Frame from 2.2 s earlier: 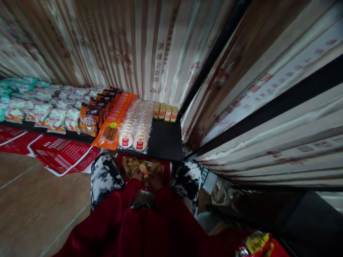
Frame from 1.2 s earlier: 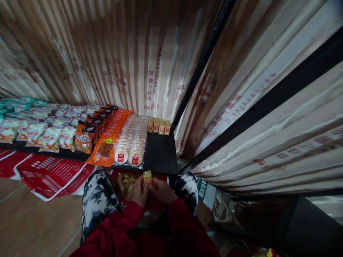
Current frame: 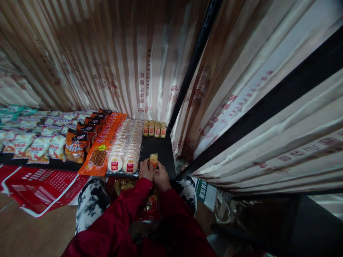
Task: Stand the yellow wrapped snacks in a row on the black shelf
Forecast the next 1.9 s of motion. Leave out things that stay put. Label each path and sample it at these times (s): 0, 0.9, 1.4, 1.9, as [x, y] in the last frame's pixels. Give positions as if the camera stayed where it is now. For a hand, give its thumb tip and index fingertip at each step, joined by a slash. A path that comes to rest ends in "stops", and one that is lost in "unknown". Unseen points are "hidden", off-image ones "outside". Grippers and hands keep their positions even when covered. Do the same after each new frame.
yellow wrapped snack: [154, 161] [155, 146] [153, 140] [152, 136]
left hand: [150, 165]/[150, 160] [151, 150]/[151, 148] [151, 144]/[151, 141] [150, 140]/[151, 138]
right hand: [153, 168]/[156, 160] [154, 153]/[156, 146] [152, 147]/[155, 141] [152, 143]/[154, 138]

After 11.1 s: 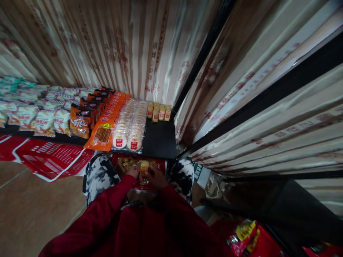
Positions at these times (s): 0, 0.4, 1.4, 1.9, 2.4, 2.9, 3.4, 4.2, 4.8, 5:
yellow wrapped snack: [144, 168] [151, 156] [162, 134] [171, 122] [173, 118] [179, 111] [176, 111] stops
right hand: [146, 173]/[144, 168] [153, 162]/[152, 153] [163, 140]/[164, 134] unknown

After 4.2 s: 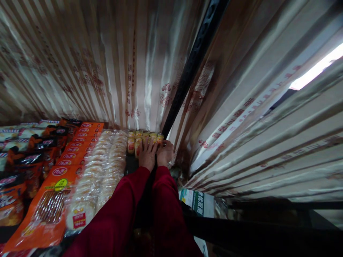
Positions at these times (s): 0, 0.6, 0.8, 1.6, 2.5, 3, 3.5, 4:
left hand: [155, 152]/[157, 143] [157, 152]/[157, 144] [157, 152]/[157, 144] [156, 152]/[157, 144] [157, 153]/[157, 144] [157, 154]/[157, 144] [156, 156]/[156, 149] [155, 173]/[153, 168]
right hand: [163, 144]/[164, 142] [160, 149]/[161, 143] [160, 150]/[161, 142] [160, 147]/[161, 139] [161, 152]/[161, 142] [161, 154]/[161, 143] [160, 156]/[156, 149] [157, 173]/[153, 165]

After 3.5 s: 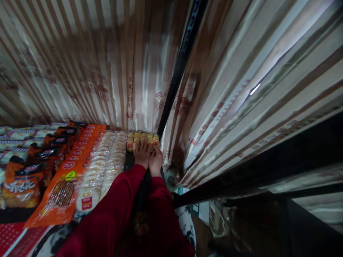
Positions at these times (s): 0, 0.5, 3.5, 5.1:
left hand: [153, 152]/[153, 146] [151, 165]/[150, 162] unknown
right hand: [155, 152]/[153, 146] [153, 165]/[149, 159] unknown

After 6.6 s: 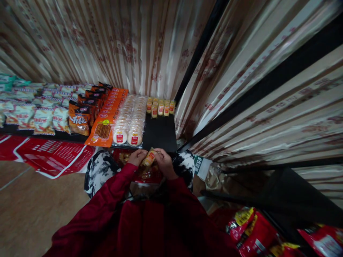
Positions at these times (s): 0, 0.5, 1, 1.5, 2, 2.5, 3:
yellow wrapped snack: [150, 158] [151, 149] [152, 147] [160, 141] [164, 134] [168, 128] [170, 121]
left hand: [148, 153]/[148, 154] [146, 149]/[147, 147] [153, 145]/[151, 144] [158, 140]/[157, 138] [161, 133]/[161, 132] [164, 128]/[164, 126] [167, 121]/[168, 121]
right hand: [154, 153]/[153, 152] [158, 151]/[159, 152] [156, 152]/[157, 154] [162, 149]/[162, 143] [163, 143]/[166, 136] [165, 135]/[168, 130] [168, 127]/[171, 123]

